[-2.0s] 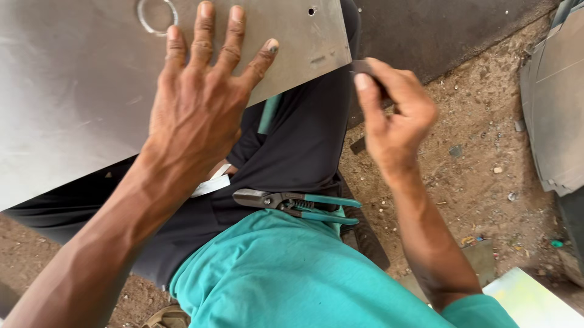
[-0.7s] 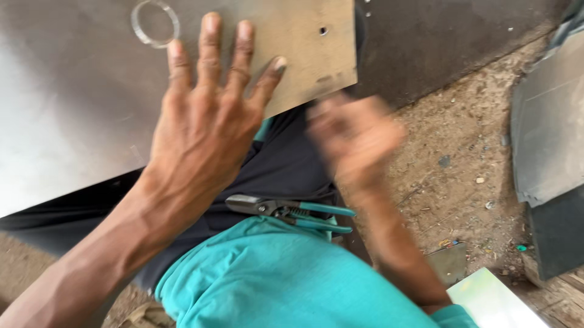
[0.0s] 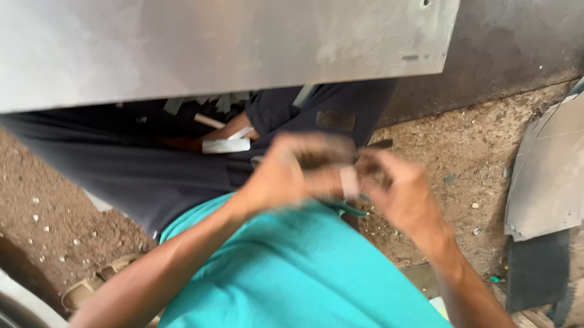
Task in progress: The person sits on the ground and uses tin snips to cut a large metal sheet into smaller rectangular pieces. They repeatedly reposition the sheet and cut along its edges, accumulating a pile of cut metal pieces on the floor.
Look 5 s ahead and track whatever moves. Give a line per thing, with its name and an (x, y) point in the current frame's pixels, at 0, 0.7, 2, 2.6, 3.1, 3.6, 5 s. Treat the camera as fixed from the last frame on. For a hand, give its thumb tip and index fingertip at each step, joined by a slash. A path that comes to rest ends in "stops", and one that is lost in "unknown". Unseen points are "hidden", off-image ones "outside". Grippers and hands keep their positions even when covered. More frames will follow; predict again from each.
large metal sheet: (210, 41) (153, 101) (217, 71) (230, 80) (221, 71) (218, 54) (208, 6)
teal-handled tin snips: (333, 187) (317, 166) (343, 152) (333, 151) (333, 133) (342, 106) (345, 114)
left hand: (356, 172)/(356, 143) (152, 175)/(140, 154) (312, 101)/(317, 95) (311, 113)/(312, 105) (313, 115)/(310, 112) (318, 113)/(319, 112) (342, 66)/(345, 62)
right hand: (358, 184)/(360, 161) (370, 194)/(351, 174) (335, 230)/(317, 194) (321, 215)/(310, 193) (318, 189)/(312, 183) (319, 164)/(312, 151) (308, 171)/(299, 146)

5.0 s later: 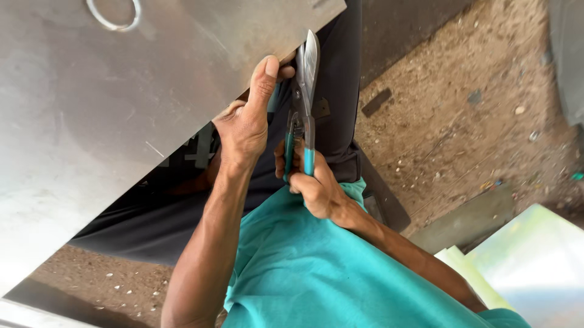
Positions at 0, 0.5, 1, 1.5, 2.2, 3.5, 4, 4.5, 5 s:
large metal sheet: (114, 87) (125, 85) (97, 197) (110, 199) (104, 201) (113, 161) (73, 197) (110, 183) (102, 194)
teal-handled tin snips: (304, 109) (305, 108) (330, 149) (256, 157) (240, 163) (286, 136) (323, 141) (276, 147) (288, 124)
left hand: (273, 70)/(278, 60) (276, 67)/(280, 58) (126, 224)/(140, 217) (167, 229)/(131, 209) (168, 238)/(150, 215) (227, 120)/(226, 106) (76, 202)/(81, 193) (155, 171)/(161, 156) (142, 179)/(140, 163)
right hand: (295, 178)/(277, 157) (294, 174)/(282, 168) (372, 181)/(348, 160) (303, 181)/(278, 163) (281, 175)/(280, 168) (301, 196)/(292, 187) (345, 180)/(335, 177) (324, 185)/(301, 171) (332, 148)/(331, 144)

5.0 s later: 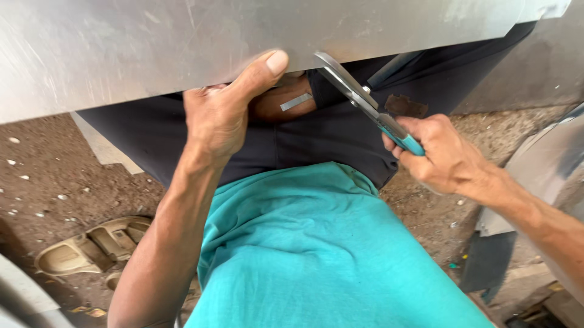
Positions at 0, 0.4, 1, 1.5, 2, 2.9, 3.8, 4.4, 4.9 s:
large metal sheet: (210, 41) (194, 0) (191, 13) (181, 16) (74, 74) (57, 91) outside outside outside
teal-handled tin snips: (374, 109) (349, 104) (389, 112) (387, 103) (324, 103) (280, 105) (316, 115) (273, 131) (280, 130)
left hand: (279, 60)/(272, 41) (365, 36)/(358, 21) (398, 45)/(386, 35) (135, 109)/(100, 50) (90, 89)/(85, 73) (75, 119)/(84, 98) (30, 179)/(75, 136) outside/(10, 176) outside
right hand: (405, 153)/(399, 149) (324, 184)/(316, 155) (397, 162)/(396, 155) (374, 156)/(367, 146) (344, 148)/(331, 137) (323, 150)/(302, 131) (333, 152)/(320, 153) (313, 174)/(288, 153) (319, 174)/(304, 155)

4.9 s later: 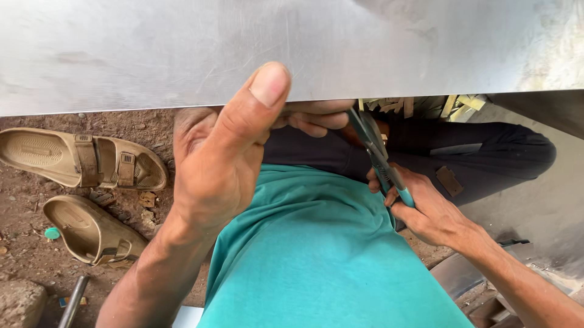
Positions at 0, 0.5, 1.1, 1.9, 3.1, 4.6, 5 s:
large metal sheet: (283, 46) (287, 39) (282, 50) (280, 49) outside (437, 35) (442, 46)
teal-handled tin snips: (379, 157) (377, 155) (367, 135) (389, 151) (386, 213) stops
small dark notched marking gauge: (449, 180) (449, 180) (449, 180) (449, 180) (429, 177) (528, 137) (525, 193)
left hand: (271, 77)/(328, 87) (289, 71)/(301, 67) (284, 91)/(292, 88) (394, 116)/(395, 106) (46, 98)/(18, 81) (438, 137)/(423, 143) (442, 141)/(429, 152)
right hand: (394, 206)/(377, 185) (392, 207)/(371, 180) (394, 186)/(383, 171) (352, 209)/(348, 198) (425, 185)/(434, 177) (529, 164)/(515, 160) (541, 205)/(534, 195)

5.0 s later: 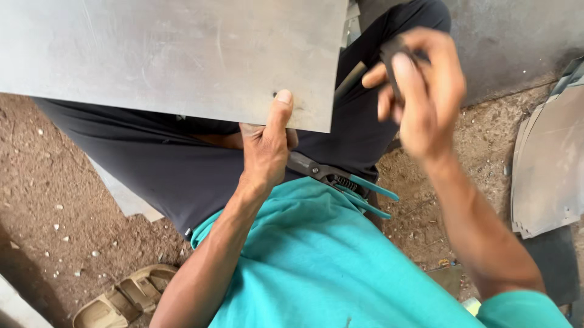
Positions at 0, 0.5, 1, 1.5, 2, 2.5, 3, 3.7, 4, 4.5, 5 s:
large metal sheet: (182, 50) (185, 66) (201, 47) (243, 45) (277, 42) (281, 55) (189, 79) (195, 98) (188, 93) (159, 100) (150, 99)
teal-handled tin snips: (336, 179) (336, 179) (334, 178) (377, 162) (369, 137) (375, 162) (306, 147) (306, 151) (284, 150) (282, 154) (268, 155)
small dark notched marking gauge: (398, 64) (336, 39) (359, 111) stops
left hand: (282, 97)/(288, 112) (283, 91)/(287, 109) (233, 84)/(235, 84) (357, 68)/(357, 69) (357, 68)/(360, 72) (342, 77)/(334, 72) (197, 157)/(194, 153) (203, 159)/(208, 162) (210, 160)/(213, 166) (219, 174)/(219, 179) (216, 173)/(216, 178)
right hand: (401, 69)/(392, 64) (326, 50)/(321, 47) (375, 202)/(374, 171) (383, 214)/(366, 184) (375, 179)/(357, 167) (379, 198)/(368, 197) (338, 186)/(310, 172) (328, 181)/(314, 173) (307, 179)/(295, 172) (300, 175)/(301, 173) (290, 180)/(291, 175)

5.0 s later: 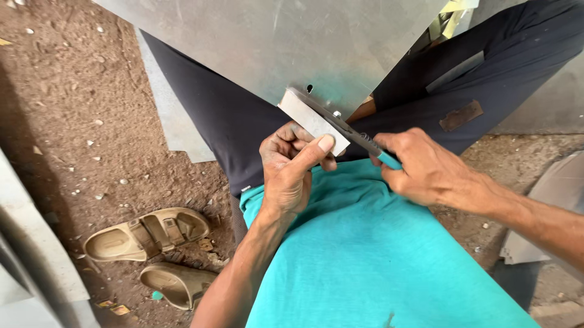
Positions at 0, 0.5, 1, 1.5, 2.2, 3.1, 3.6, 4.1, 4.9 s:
large metal sheet: (287, 41) (321, 29) outside (256, 8) (347, 28) (357, 51) (284, 53) (274, 59) (266, 72)
teal-handled tin snips: (354, 135) (410, 156) (358, 107) (323, 88) (441, 150) (430, 135) (397, 140) (413, 98) (393, 82)
rectangular metal offcut: (313, 122) (294, 108) hidden hidden hidden hidden hidden hidden hidden
left hand: (324, 142)/(318, 147) (299, 110)/(292, 111) (203, 131)/(191, 101) (204, 136)/(189, 103) (439, 93)/(431, 89) (440, 98)/(435, 91) (320, 112)/(308, 94) (304, 113)/(298, 103) (300, 109)/(293, 101)
right hand: (384, 168)/(381, 163) (424, 180)/(420, 176) (402, 145)/(364, 126) (370, 115)/(363, 104) (428, 209)/(409, 176) (410, 180)/(401, 165) (421, 165)/(419, 150) (448, 139)/(422, 116) (429, 116)/(420, 111)

